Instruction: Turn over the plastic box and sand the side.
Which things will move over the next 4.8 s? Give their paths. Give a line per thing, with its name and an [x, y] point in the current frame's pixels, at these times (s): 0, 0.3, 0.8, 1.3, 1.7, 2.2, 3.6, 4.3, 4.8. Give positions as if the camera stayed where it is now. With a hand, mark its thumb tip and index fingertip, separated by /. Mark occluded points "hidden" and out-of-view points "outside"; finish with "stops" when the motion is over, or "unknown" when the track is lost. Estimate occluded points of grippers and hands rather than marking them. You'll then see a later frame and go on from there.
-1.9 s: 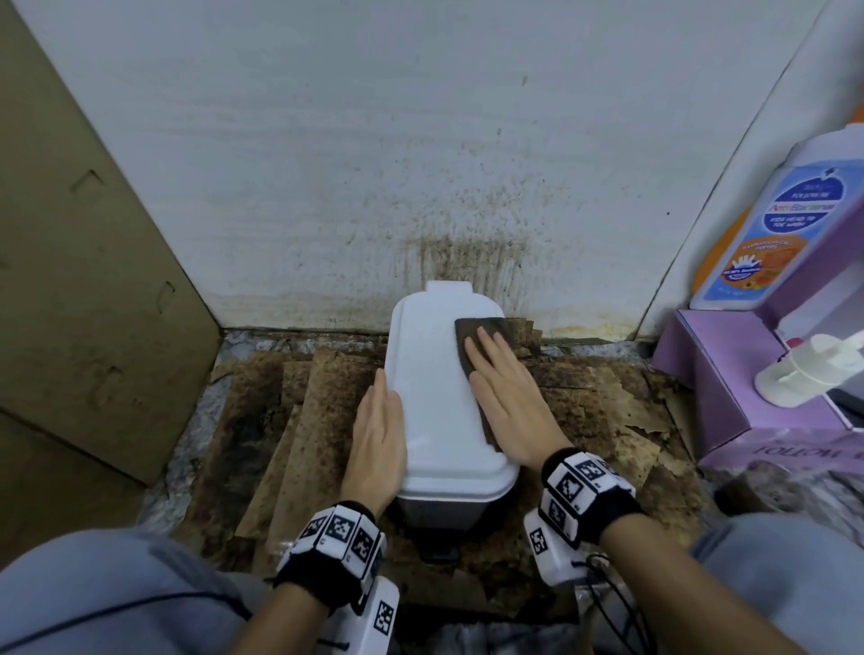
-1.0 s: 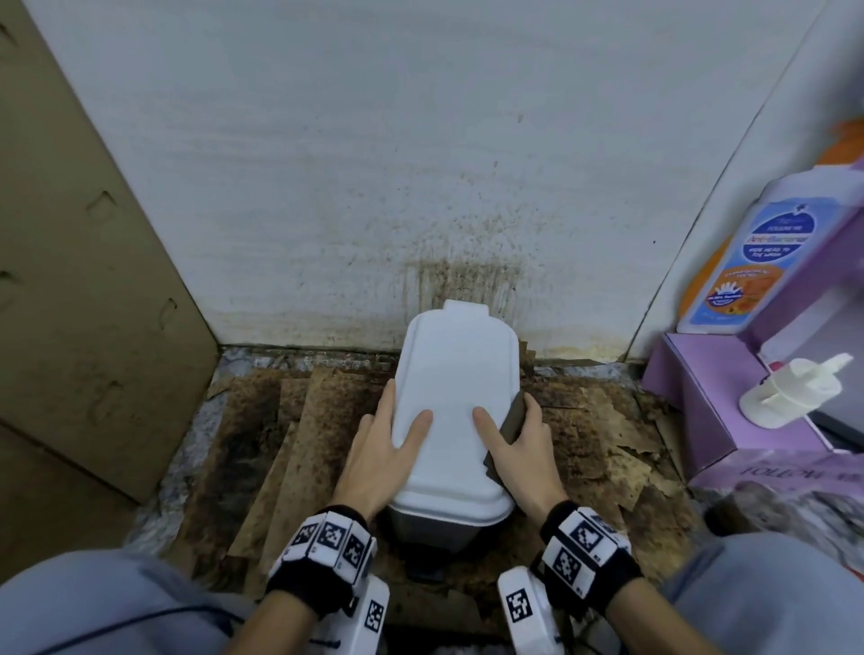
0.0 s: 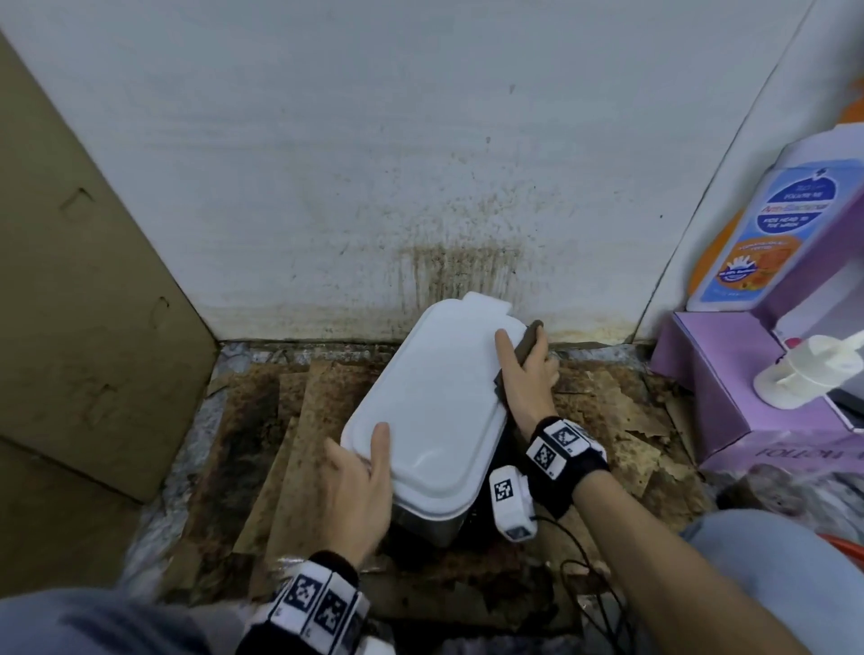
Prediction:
white plastic box with lid: [435, 412] [433, 409] [435, 416] [441, 422] [439, 426] [447, 417] [450, 420] stops
dark folded sandpaper: [521, 354] [520, 336] [535, 387] [536, 415] [558, 374] [574, 383] [408, 365] [552, 380] [559, 395]
left hand: [384, 427]/[345, 441] [386, 423]/[328, 435] [343, 384]/[285, 380] [339, 375]/[297, 379] [355, 395]/[310, 400] [367, 373]/[344, 367] [347, 384]/[335, 354] [352, 384]/[338, 356] [351, 382]/[323, 352]
right hand: [501, 329]/[541, 322] [485, 318]/[513, 307] [510, 355]/[563, 354] [551, 385]/[573, 381] [574, 342]/[566, 340] [576, 371]/[581, 361] [379, 395]/[389, 356] [545, 367]/[566, 346] [582, 372]/[576, 359]

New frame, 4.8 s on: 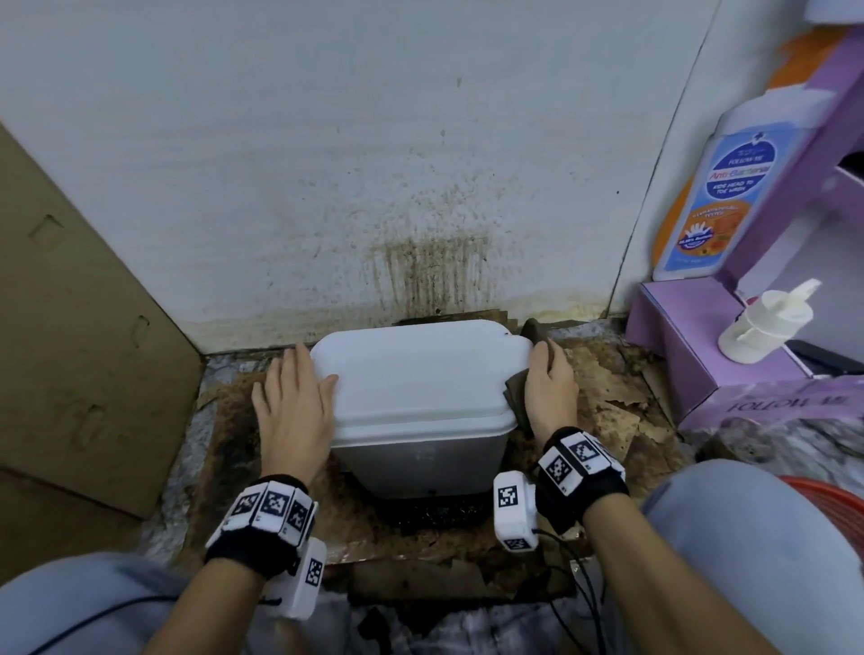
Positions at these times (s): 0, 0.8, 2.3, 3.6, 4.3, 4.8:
white plastic box with lid: [424, 402] [348, 391] [323, 386] stops
dark folded sandpaper: [527, 367] [419, 351] [409, 382] [376, 370] [431, 405] [411, 390]
left hand: [326, 374]/[298, 350] [401, 316]/[386, 275] [327, 317]/[333, 284] [323, 315]/[331, 283] [313, 316]/[322, 285] [319, 316]/[329, 284]
right hand: [544, 343]/[540, 333] [430, 325]/[410, 312] [408, 383]/[417, 361] [374, 378]/[387, 346] [433, 409]/[438, 385] [410, 397]/[420, 372]

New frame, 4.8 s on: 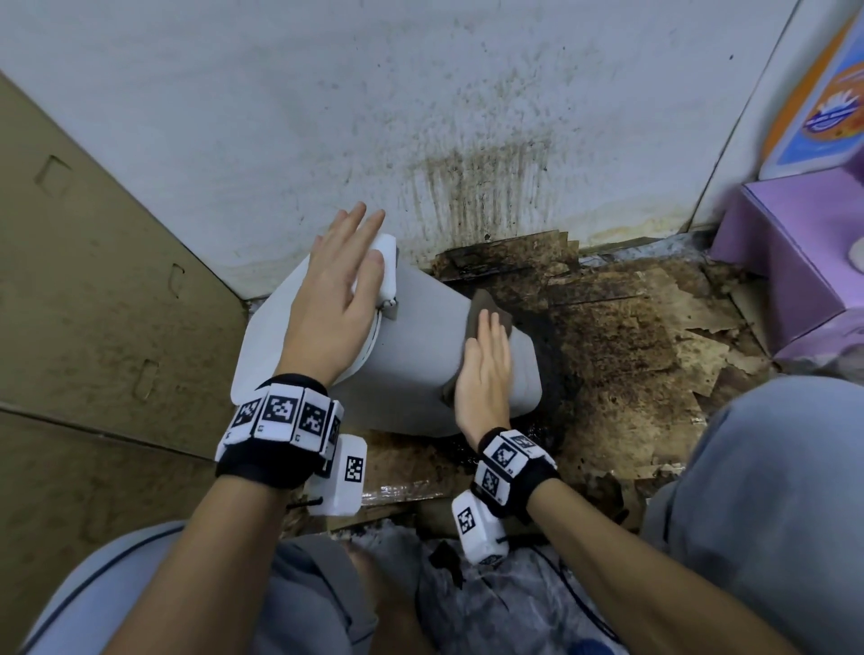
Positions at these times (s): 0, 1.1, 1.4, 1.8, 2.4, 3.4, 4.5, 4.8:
dark folded sandpaper: [477, 332] [504, 355] [423, 315] [413, 309] [494, 344] [503, 346] [432, 312] [508, 354]
right hand: [477, 340]/[485, 310] [509, 358]/[517, 337] [428, 329]/[435, 288] [421, 338]/[422, 292] [492, 355]/[501, 323] [504, 338]/[503, 314] [437, 334]/[441, 291] [509, 353]/[515, 328]

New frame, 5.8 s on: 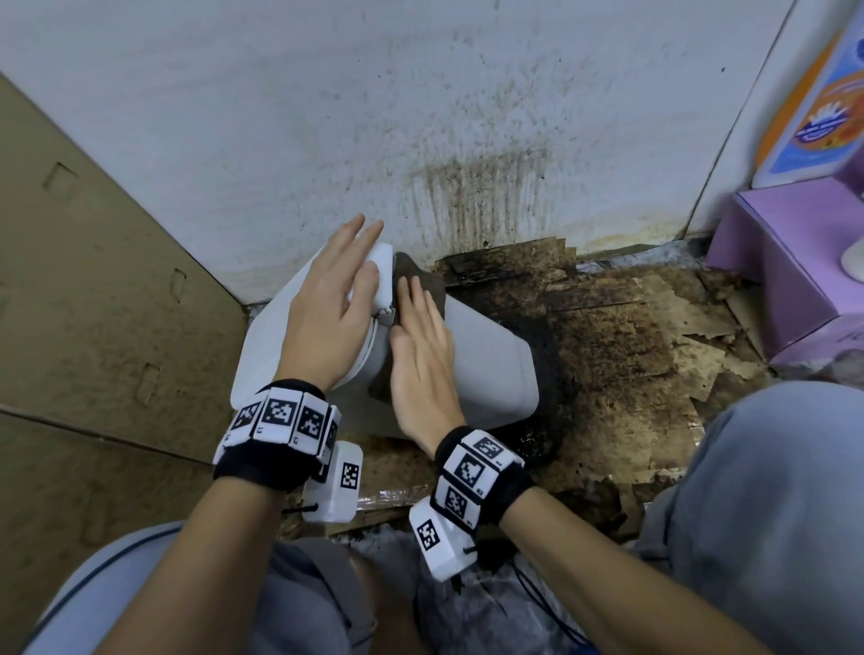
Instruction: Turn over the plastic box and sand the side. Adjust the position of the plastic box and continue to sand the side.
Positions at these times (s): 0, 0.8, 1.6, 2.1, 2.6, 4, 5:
white plastic box with lid: [382, 351] [387, 348] [386, 351] [380, 352] [397, 351] [493, 355] [481, 357]
dark folded sandpaper: [409, 300] [505, 363] [446, 334] [445, 296] [491, 275] [647, 345] [593, 284]
left hand: [367, 261]/[376, 222] [374, 260]/[382, 222] [380, 259]/[389, 221] [398, 258]/[398, 214] [428, 253]/[436, 199] [384, 294]/[358, 300] [443, 329]/[407, 341]
right hand: [403, 326]/[405, 279] [502, 351]/[517, 335] [456, 325]/[458, 300] [467, 264]/[454, 239] [488, 259]/[496, 226] [621, 326]/[660, 310] [595, 265]/[587, 247]

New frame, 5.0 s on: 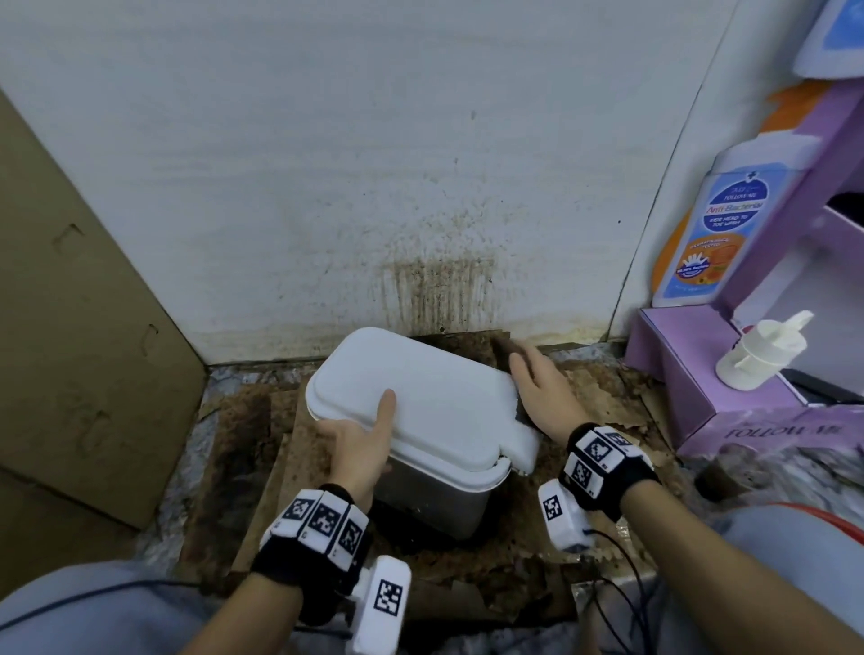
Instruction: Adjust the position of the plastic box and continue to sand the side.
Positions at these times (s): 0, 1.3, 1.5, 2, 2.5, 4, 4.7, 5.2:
white plastic box with lid: [421, 421] [443, 410] [446, 413] [436, 420] [437, 418] [395, 428] [393, 422] [392, 416]
dark folded sandpaper: [513, 367] [514, 421] [512, 430] [505, 426] [503, 405] [457, 418] [438, 400] [428, 405]
left hand: [390, 393]/[360, 403] [419, 386]/[394, 360] [417, 390]/[396, 361] [399, 396]/[371, 383] [426, 403]/[385, 399] [412, 396]/[399, 360] [407, 400]/[404, 365] [396, 398]/[395, 364]
right hand: [513, 353]/[510, 338] [490, 398]/[520, 389] [496, 408]/[521, 398] [501, 384]/[503, 377] [473, 393]/[493, 376] [461, 410]/[447, 395] [434, 431]/[436, 393] [419, 443]/[417, 403]

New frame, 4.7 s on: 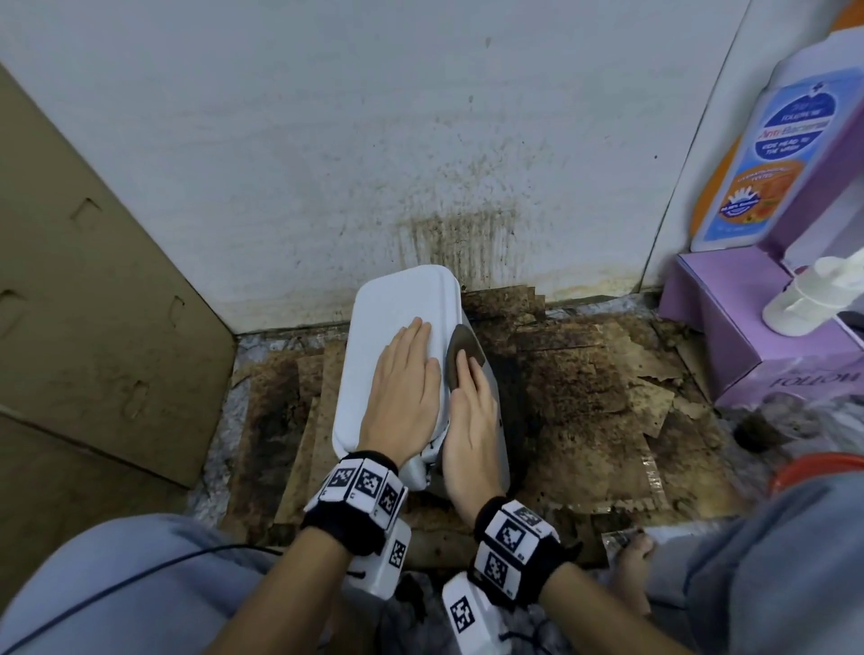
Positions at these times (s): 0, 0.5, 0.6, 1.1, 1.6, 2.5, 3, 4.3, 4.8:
white plastic box with lid: [416, 381] [415, 375] [413, 375] [403, 378] [390, 376] stops
dark folded sandpaper: [462, 357] [451, 362] [449, 352] [434, 362] [478, 412] [420, 364] [484, 434] [473, 428] [415, 355]
left hand: [429, 358]/[425, 322] [418, 356]/[415, 322] [419, 355]/[413, 322] [400, 363]/[380, 325] [378, 364]/[363, 327] [381, 363]/[366, 325] [380, 363]/[366, 325] [379, 362]/[365, 326] [373, 364]/[362, 327]
right hand: [458, 388]/[459, 349] [443, 401]/[439, 360] [447, 386]/[444, 348] [433, 391]/[435, 356] [476, 425]/[479, 401] [422, 402]/[421, 366] [485, 440]/[491, 421] [470, 433]/[478, 413] [407, 387]/[414, 353]

